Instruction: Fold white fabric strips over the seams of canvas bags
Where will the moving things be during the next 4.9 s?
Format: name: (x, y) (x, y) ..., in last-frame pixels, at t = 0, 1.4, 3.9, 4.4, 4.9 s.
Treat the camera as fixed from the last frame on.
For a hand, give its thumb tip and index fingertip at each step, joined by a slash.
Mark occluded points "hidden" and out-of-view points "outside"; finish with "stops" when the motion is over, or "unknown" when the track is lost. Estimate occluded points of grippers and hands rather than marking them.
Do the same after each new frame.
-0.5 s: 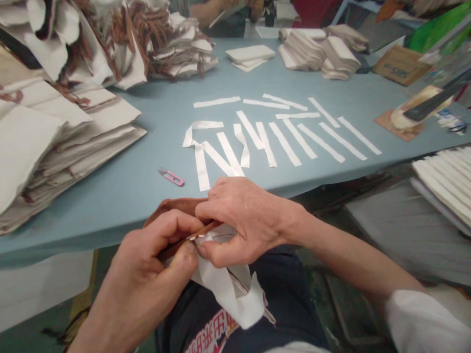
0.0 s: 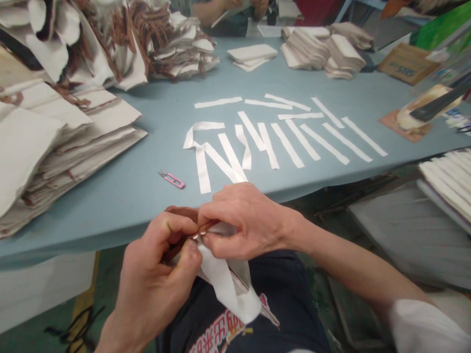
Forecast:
canvas bag with brown trim: (22, 155) (22, 155) (22, 155) (22, 155) outside
left hand: (191, 238)/(199, 239) (208, 251)/(209, 268) unknown
right hand: (207, 236)/(207, 236) (224, 239)/(225, 248) unknown

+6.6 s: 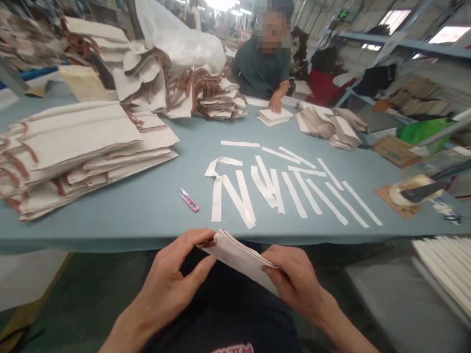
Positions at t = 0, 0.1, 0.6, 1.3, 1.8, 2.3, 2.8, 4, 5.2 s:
canvas bag with brown trim: (241, 260) (246, 262) (234, 270) (232, 298) (220, 298) (216, 292) (216, 288) (225, 297) (224, 295)
left hand: (210, 253)/(216, 238) (217, 255)/(222, 242) (226, 262)/(226, 272) (223, 286)/(221, 309) (218, 283)/(211, 301) (211, 283)/(216, 288) (211, 283)/(217, 290) (212, 269)/(206, 289) (207, 270)/(198, 289)
right hand: (266, 266)/(258, 269) (270, 264)/(261, 267) (258, 276)/(251, 278) (224, 306)/(230, 288) (208, 288)/(222, 283) (211, 284)/(222, 281) (222, 277)/(222, 285) (218, 269)/(224, 274) (212, 268)/(220, 271)

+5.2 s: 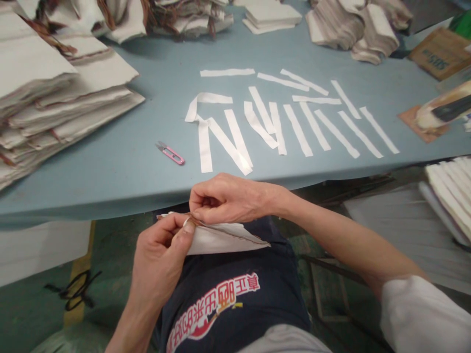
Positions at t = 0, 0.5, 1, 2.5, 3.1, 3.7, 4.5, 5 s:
canvas bag with brown trim: (217, 239) (205, 236) (203, 240) (199, 238) (198, 239) (193, 231) (191, 270) (191, 275)
left hand: (193, 221)/(187, 239) (197, 228)/(205, 227) (200, 230)/(203, 240) (201, 238)/(202, 249) (191, 239)/(192, 262) (186, 238)/(192, 246) (165, 259)/(165, 275) (166, 249)/(174, 258)
right hand: (195, 218)/(205, 219) (206, 230)/(208, 225) (205, 239)/(210, 233) (208, 243)/(207, 242) (191, 266)/(208, 259) (197, 257)/(211, 248) (164, 254)/(165, 251) (177, 234)/(189, 246)

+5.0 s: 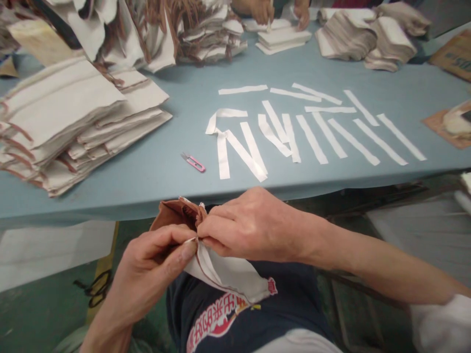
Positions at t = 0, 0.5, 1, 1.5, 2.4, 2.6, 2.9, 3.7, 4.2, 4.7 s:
canvas bag with brown trim: (219, 265) (222, 265) (225, 260) (229, 260) (230, 254) (232, 255) (232, 258) (230, 263) (232, 266) (234, 270)
left hand: (199, 240)/(204, 249) (202, 244)/(201, 256) (204, 239)/(206, 248) (209, 238)/(209, 251) (212, 231)/(212, 245) (213, 231)/(206, 248) (208, 224)/(198, 242) (206, 219)/(189, 247) (206, 239)/(195, 255) (200, 241)/(189, 261)
right hand: (207, 228)/(216, 240) (215, 237)/(213, 244) (212, 227)/(211, 233) (215, 227)/(220, 236) (214, 220)/(224, 231) (218, 217)/(226, 230) (217, 225)/(207, 219) (200, 242)/(212, 237) (204, 248)/(214, 242) (210, 245)/(217, 243)

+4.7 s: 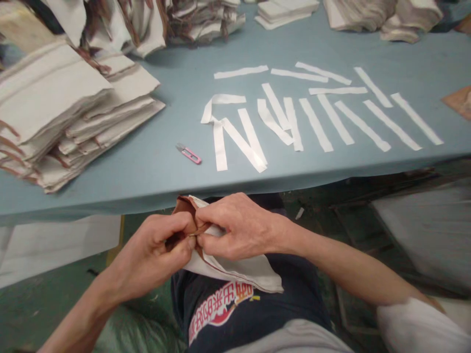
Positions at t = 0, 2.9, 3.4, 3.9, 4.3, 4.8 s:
canvas bag with brown trim: (228, 265) (210, 212) (214, 201) (218, 189) (220, 177) (220, 177)
white fabric strip: (218, 99) (218, 99) (218, 99) (209, 106) (209, 114) (203, 107)
right hand: (204, 239)/(211, 237) (213, 218)/(215, 219) (223, 153)/(227, 156) (216, 100)/(213, 97) (209, 104)/(207, 109) (204, 93)/(203, 98)

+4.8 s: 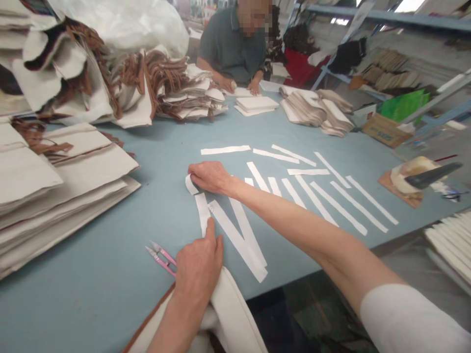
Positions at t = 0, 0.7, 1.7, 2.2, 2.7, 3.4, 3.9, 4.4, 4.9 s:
canvas bag with brown trim: (221, 319) (221, 319) outside outside outside outside outside outside outside
white fabric strip: (191, 182) hidden outside (225, 345) outside outside outside outside outside
left hand: (216, 237)/(209, 219) (212, 237)/(205, 219) outside/(226, 334) outside outside outside outside outside outside

